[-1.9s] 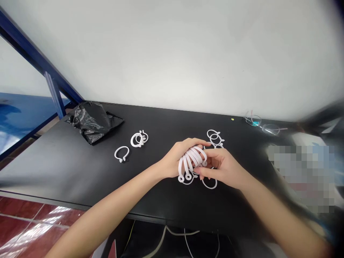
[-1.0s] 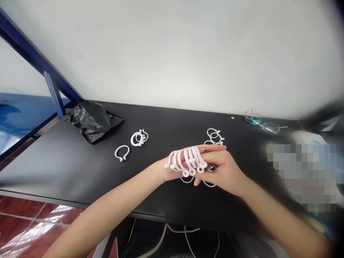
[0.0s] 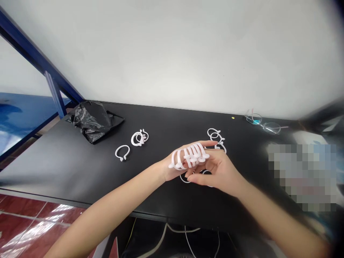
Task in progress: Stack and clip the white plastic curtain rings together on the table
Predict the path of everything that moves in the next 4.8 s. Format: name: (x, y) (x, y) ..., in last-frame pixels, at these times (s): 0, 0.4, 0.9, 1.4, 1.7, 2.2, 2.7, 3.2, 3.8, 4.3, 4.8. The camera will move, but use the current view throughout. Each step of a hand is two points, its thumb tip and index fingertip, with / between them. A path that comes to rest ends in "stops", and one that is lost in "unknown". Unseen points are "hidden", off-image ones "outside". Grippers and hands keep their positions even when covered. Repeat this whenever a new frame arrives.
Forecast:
bunch of white curtain rings: (189, 156) (196, 157) (194, 162) (194, 160) (194, 158) (192, 160) (194, 162) (196, 167) (199, 158) (208, 158) (213, 153)
left hand: (209, 158)/(218, 144) (203, 160)/(209, 146) (196, 171)/(206, 158) (193, 162)/(200, 152) (193, 161)/(198, 150) (190, 158)/(197, 148) (194, 163)/(198, 157) (205, 168)/(212, 167) (197, 157)/(198, 156) (195, 158)/(187, 165) (203, 156)/(193, 164)
right hand: (186, 178)/(184, 168) (187, 175)/(189, 168) (196, 158)/(189, 180) (184, 169)/(193, 181) (181, 177)/(188, 174) (186, 167)/(181, 173) (191, 163)/(187, 185) (202, 177)/(206, 204) (194, 169)/(194, 186) (204, 162)/(207, 186) (212, 155)/(210, 179)

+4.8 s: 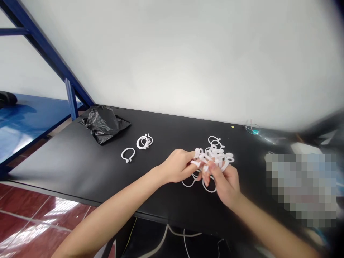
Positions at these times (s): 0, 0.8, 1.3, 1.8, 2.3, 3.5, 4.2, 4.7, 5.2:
bunch of white curtain rings: (213, 159) (154, 133) (157, 132) stops
bunch of white curtain rings: hidden hidden hidden (206, 166) (201, 163) (183, 145) (193, 144) (188, 144) (189, 144)
left hand: (204, 162)/(194, 169) (211, 176)/(200, 175) (202, 162)/(197, 162) (186, 182)/(201, 167) (189, 161)/(195, 165) (183, 145)/(188, 140) (189, 135)/(194, 138) (193, 139)/(190, 129) (192, 154)/(193, 130)
right hand: (211, 160)/(210, 183) (150, 143)/(157, 138) (177, 111)/(177, 110) (220, 169)/(213, 158) (211, 160)/(206, 158) (214, 153)/(211, 149) (197, 150)/(197, 138) (202, 150)/(200, 149) (203, 150)/(201, 152)

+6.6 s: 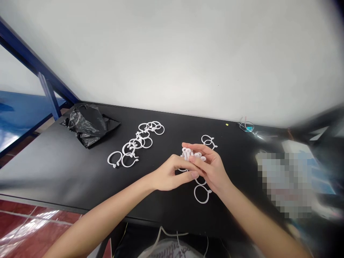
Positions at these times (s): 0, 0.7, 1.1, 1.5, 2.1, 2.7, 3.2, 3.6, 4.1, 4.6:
bunch of white curtain rings: (192, 156) (192, 161) (193, 164) (188, 167) (183, 166) (185, 165) (190, 160) (196, 163) (193, 163) (192, 123)
left hand: (199, 175)/(206, 179) (188, 160)/(191, 182) (191, 170)/(189, 152) (189, 166)/(195, 162) (189, 171)/(187, 169) (186, 169)/(193, 164) (181, 159)/(177, 164) (188, 156)/(180, 170) (186, 158)/(188, 162) (193, 161)/(188, 166)
right hand: (190, 154)/(188, 146) (196, 173)/(187, 159) (192, 177)/(186, 165) (180, 176)/(181, 182) (185, 175)/(174, 190) (178, 178)/(177, 185) (186, 163)/(187, 181) (190, 169)/(189, 185) (186, 168)/(187, 186) (178, 128)/(182, 141)

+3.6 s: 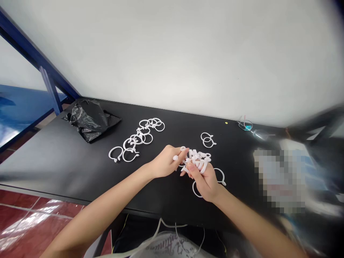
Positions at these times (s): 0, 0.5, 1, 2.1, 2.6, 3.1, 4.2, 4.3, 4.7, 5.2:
bunch of white curtain rings: (195, 159) (192, 158) (191, 120) (149, 131) stops
bunch of white curtain rings: hidden hidden hidden (178, 153) (184, 157) (186, 159) (185, 160) (184, 159) (180, 168) (191, 171)
small stack of white curtain rings: (207, 140) (207, 140) (207, 140) (207, 140) (207, 147) (205, 150) (203, 189) (201, 187) (207, 165) (200, 169)
left hand: (187, 151)/(179, 165) (185, 154)/(187, 158) (192, 156)/(187, 162) (174, 147)/(176, 146) (187, 154)/(190, 155) (182, 156)/(189, 157) (184, 155)/(192, 158) (189, 153)/(190, 157) (196, 164)/(195, 152) (200, 169)/(203, 159)
right hand: (189, 164)/(187, 179) (185, 162)/(186, 180) (178, 124)/(181, 136) (213, 141)/(210, 137) (208, 148)/(206, 149) (206, 148)/(204, 146) (210, 185)/(202, 185) (207, 183)/(201, 184) (204, 160)/(201, 161) (199, 165)/(197, 162)

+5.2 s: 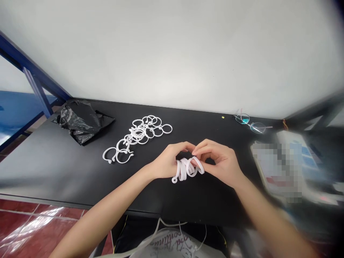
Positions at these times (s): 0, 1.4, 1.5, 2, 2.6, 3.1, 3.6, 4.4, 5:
bunch of white curtain rings: (187, 168) (179, 160) (178, 160) (180, 160) (183, 167) (182, 169) (178, 158) (184, 161) (189, 164)
left hand: (196, 166)/(199, 155) (191, 153)/(182, 154) (192, 154)/(186, 150) (190, 155)/(192, 141) (196, 162)/(202, 138) (196, 158)/(207, 146) (192, 147)/(205, 145) (198, 157)/(204, 150) (191, 169)/(198, 157)
right hand: (194, 161)/(193, 159) (190, 149)/(193, 153) (193, 145)/(196, 149) (194, 160)/(192, 159) (182, 180)/(179, 149) (187, 177)/(184, 163) (179, 175)/(182, 154) (176, 177)/(181, 165) (185, 172)/(184, 175)

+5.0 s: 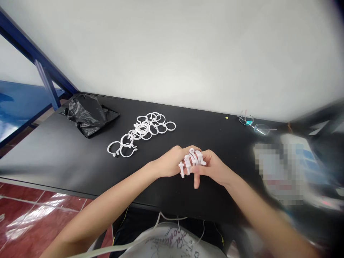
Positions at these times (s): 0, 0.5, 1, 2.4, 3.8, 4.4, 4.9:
bunch of white curtain rings: (191, 161) (190, 162) (190, 162) (187, 164) (190, 156) (194, 155) (195, 150)
left hand: (194, 166)/(201, 155) (191, 167)/(203, 160) (187, 166)/(201, 159) (189, 159)/(189, 160) (184, 153)/(178, 157) (188, 155)/(189, 156) (188, 149)/(190, 152)
right hand: (188, 168)/(186, 171) (198, 151)/(187, 171) (183, 164)/(180, 171) (189, 161)/(178, 174) (188, 157)/(187, 171) (195, 155)/(193, 170) (186, 158)/(185, 160)

